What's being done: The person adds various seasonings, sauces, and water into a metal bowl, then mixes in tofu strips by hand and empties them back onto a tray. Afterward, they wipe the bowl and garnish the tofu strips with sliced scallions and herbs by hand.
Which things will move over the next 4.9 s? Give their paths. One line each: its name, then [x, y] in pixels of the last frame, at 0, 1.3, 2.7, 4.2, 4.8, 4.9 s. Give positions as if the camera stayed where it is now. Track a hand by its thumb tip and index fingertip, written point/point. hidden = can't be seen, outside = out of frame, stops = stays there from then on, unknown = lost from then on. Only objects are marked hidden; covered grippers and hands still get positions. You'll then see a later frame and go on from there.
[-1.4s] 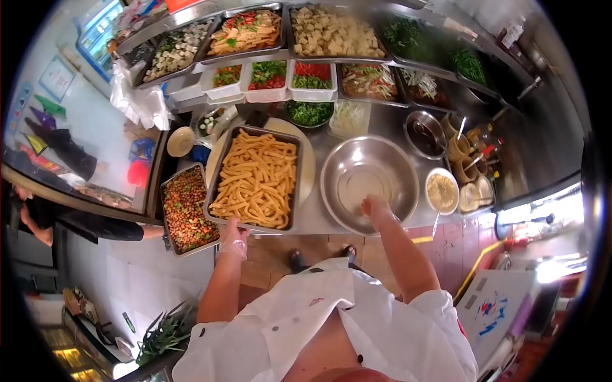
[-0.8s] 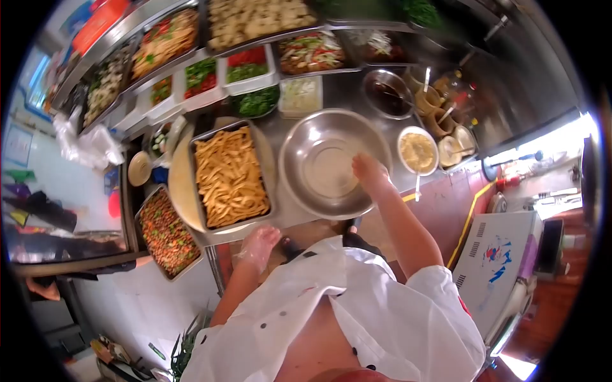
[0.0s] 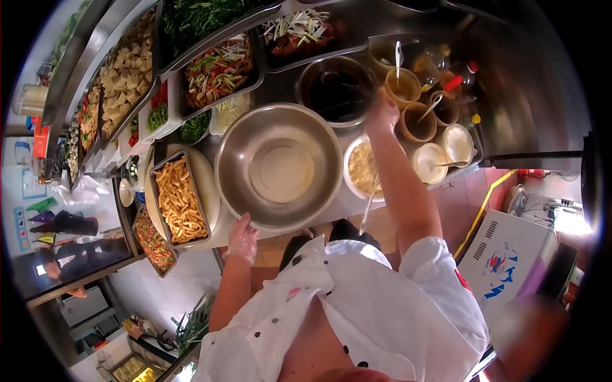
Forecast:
large steel mixing bowl: [278, 166] [278, 172] [281, 169] [399, 160] [391, 164] [389, 166]
metal chili oil ladle: [361, 100] [345, 96] [350, 99] hidden hidden hidden
small metal sauce ladle: [429, 109] [429, 109] [429, 109] [427, 121] [446, 111] [448, 112]
left hand: [246, 218]/[244, 215] [250, 218]/[250, 218] [252, 215]/[252, 213] [356, 196]/[350, 189] [345, 184]/[337, 169] [344, 185]/[340, 171]
right hand: [380, 89]/[381, 96] [368, 92]/[366, 94] [385, 133]/[378, 139] [431, 116]/[431, 120] [451, 113]/[450, 116] [454, 115]/[455, 117]

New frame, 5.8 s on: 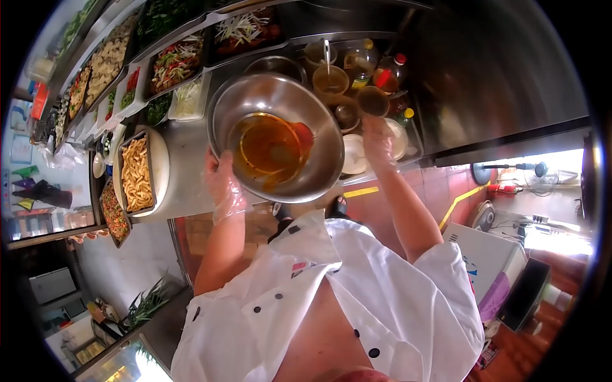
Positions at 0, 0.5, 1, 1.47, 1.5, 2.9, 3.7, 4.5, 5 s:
small metal sauce ladle: [348, 115] [368, 103] [292, 133] [384, 106] [385, 105] [353, 114] [358, 98] stops
metal seasoning spoon: [361, 159] [361, 159] [361, 159] [361, 159] [361, 159] [361, 159] [365, 156] [374, 155] [370, 159]
right hand: [368, 121]/[368, 120] [370, 107]/[376, 114] [316, 160]/[310, 155] [397, 120]/[398, 119] [397, 118]/[398, 116] [370, 128]/[373, 122] [372, 154]/[372, 154] [392, 153]/[390, 154] [384, 156]/[383, 158]

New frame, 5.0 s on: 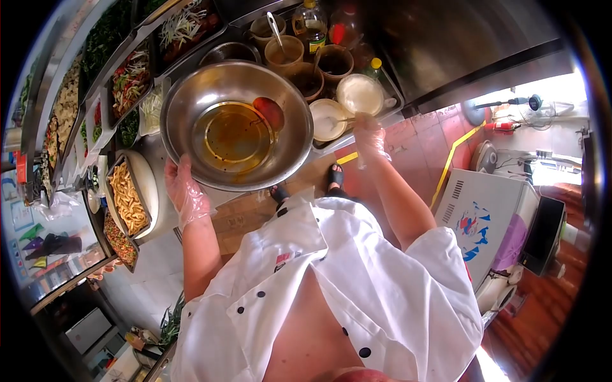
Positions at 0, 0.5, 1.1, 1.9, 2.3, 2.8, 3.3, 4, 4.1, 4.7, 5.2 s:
large steel mixing bowl: [236, 126] [236, 126] [236, 126] [231, 126] [235, 125] [230, 126] [215, 139] [186, 169] [184, 165] stops
metal seasoning spoon: [343, 120] [349, 115] [341, 118] [367, 91] [377, 102] [334, 94] [337, 105] [344, 116] stops
yellow-capped oil bottle: [311, 25] [311, 25] [311, 25] [311, 25] [311, 25] [311, 25] [311, 25] [311, 25] [311, 25] [314, 23] outside
left hand: [185, 154]/[180, 152] [185, 156]/[180, 153] [184, 156]/[178, 153] [185, 154]/[180, 147] [185, 152]/[179, 149] [183, 153]/[178, 150] [173, 175]/[169, 168] [179, 213]/[183, 214] [176, 196]/[175, 198] [300, 27]/[295, 24] [270, 14]/[267, 11]
right hand: [358, 114]/[357, 117] [370, 110]/[365, 112] [358, 113]/[357, 117] [391, 98]/[386, 95] [392, 103]/[387, 110] [362, 92]/[356, 97] [359, 103]/[357, 106] [380, 107]/[380, 105] [382, 128]/[381, 130] [425, 214]/[424, 217] [427, 202]/[428, 204]

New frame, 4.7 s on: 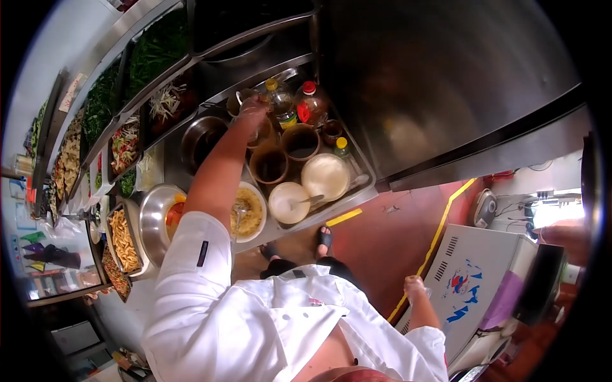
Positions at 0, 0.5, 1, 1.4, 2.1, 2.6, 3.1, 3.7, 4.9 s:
yellow-capped oil bottle: [279, 102] [223, 103] [122, 269] [135, 255] [134, 249] [148, 277] [169, 185] [268, 94] [268, 93]
red-capped dark sauce bottle: [311, 104] [311, 104] [311, 104] [311, 104] [311, 104] [311, 104] [311, 104] [311, 104] [137, 210]
left hand: [269, 105]/[265, 101] [215, 116]/[213, 111] [144, 249]/[143, 251] [158, 252]/[159, 250] [161, 250]/[160, 245] [142, 256]/[144, 265] [154, 204]/[160, 192] [269, 103]/[269, 100] [113, 217]/[121, 216]
right hand: [405, 281]/[404, 284] [408, 270]/[409, 272] [390, 241]/[391, 245] [388, 256]/[387, 260] [388, 256]/[390, 260] [379, 266]/[381, 269] [385, 259]/[386, 261] [390, 293]/[390, 291] [397, 263]/[397, 267]

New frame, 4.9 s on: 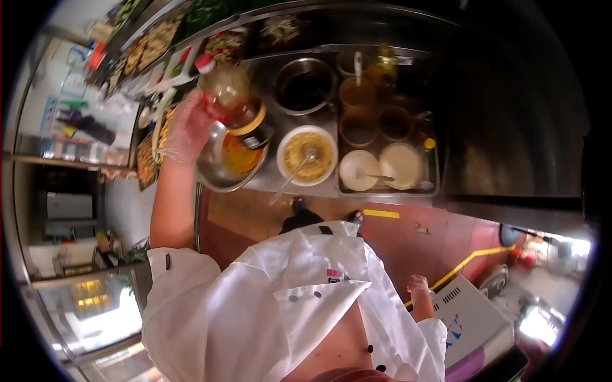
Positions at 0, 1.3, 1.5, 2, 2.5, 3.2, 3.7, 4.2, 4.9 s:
red-capped dark sauce bottle: [232, 100] [192, 147] [186, 140] [187, 150] [190, 151] [177, 150] [183, 156] [197, 171] [339, 84]
left hand: [202, 96]/[211, 99] [219, 152]/[217, 148] [213, 153]/[213, 148] [214, 155]/[213, 152] [211, 155]/[212, 151] [214, 153]/[205, 150] [213, 154]/[207, 153] [203, 154]/[199, 160] [315, 80]/[322, 79]
right hand: [409, 278]/[407, 281] [402, 266]/[399, 271] [399, 266]/[397, 270] [394, 265]/[391, 271] [396, 260]/[394, 264] [393, 259]/[392, 262] [399, 251]/[397, 256] [395, 260]/[394, 263] [408, 257]/[407, 258]

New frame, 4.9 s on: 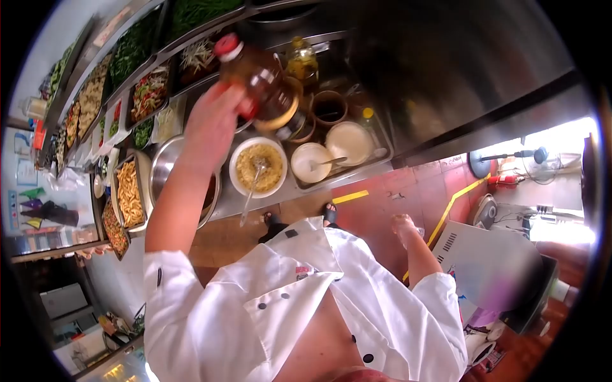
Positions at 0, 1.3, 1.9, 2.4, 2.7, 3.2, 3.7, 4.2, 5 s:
large steel mixing bowl: [182, 181] [193, 180] [184, 212] [339, 350] outside outside outside stops
red-capped dark sauce bottle: [260, 86] [334, 71] [334, 71] hidden hidden hidden hidden hidden hidden
left hand: [236, 90]/[243, 87] [176, 220]/[175, 221] [162, 257]/[166, 254] [286, 365]/[288, 361] outside outside outside stops
right hand: [391, 225]/[390, 225] [355, 224]/[355, 226] [293, 291]/[296, 287] [310, 369]/[308, 371] outside outside outside outside outside

